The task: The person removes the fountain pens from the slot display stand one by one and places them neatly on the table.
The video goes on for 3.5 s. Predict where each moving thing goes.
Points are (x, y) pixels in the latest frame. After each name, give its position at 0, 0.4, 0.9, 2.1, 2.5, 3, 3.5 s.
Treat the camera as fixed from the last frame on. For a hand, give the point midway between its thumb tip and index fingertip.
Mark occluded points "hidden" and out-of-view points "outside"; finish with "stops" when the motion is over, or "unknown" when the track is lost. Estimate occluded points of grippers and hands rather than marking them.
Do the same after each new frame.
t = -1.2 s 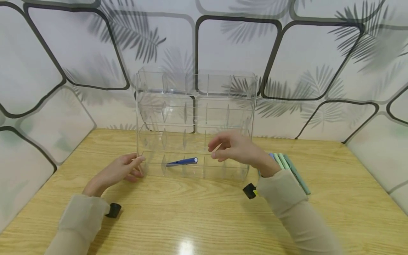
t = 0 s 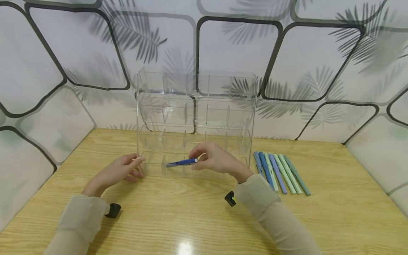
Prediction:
dark blue fountain pen: (182, 162) (183, 162) (191, 155) (232, 144) (250, 149) (274, 145) (295, 150)
right hand: (190, 162) (192, 161) (205, 151) (246, 133) (258, 128) (279, 123) (295, 127)

